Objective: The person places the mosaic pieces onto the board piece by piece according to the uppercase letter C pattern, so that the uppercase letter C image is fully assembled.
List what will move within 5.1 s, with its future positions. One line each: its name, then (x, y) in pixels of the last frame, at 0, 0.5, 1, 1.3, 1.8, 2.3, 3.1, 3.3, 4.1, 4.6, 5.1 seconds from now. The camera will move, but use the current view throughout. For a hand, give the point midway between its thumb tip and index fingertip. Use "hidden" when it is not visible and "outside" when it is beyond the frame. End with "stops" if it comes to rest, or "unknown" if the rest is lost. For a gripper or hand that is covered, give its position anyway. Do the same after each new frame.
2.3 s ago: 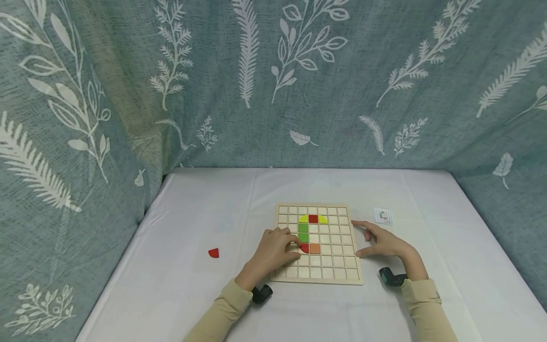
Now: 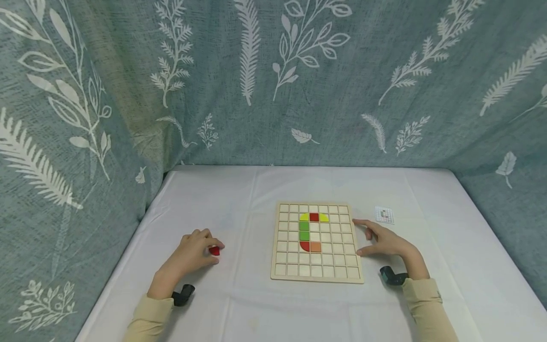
red quarter-circle mosaic piece: (215, 251) (212, 251) (219, 249) (227, 248) (248, 245) (264, 243) (291, 244) (298, 244) (325, 246) (326, 246) hidden
left hand: (213, 251) (204, 249) (209, 248) (217, 248) (236, 245) (253, 243) (279, 244) (286, 244) (312, 245) (313, 246) unknown

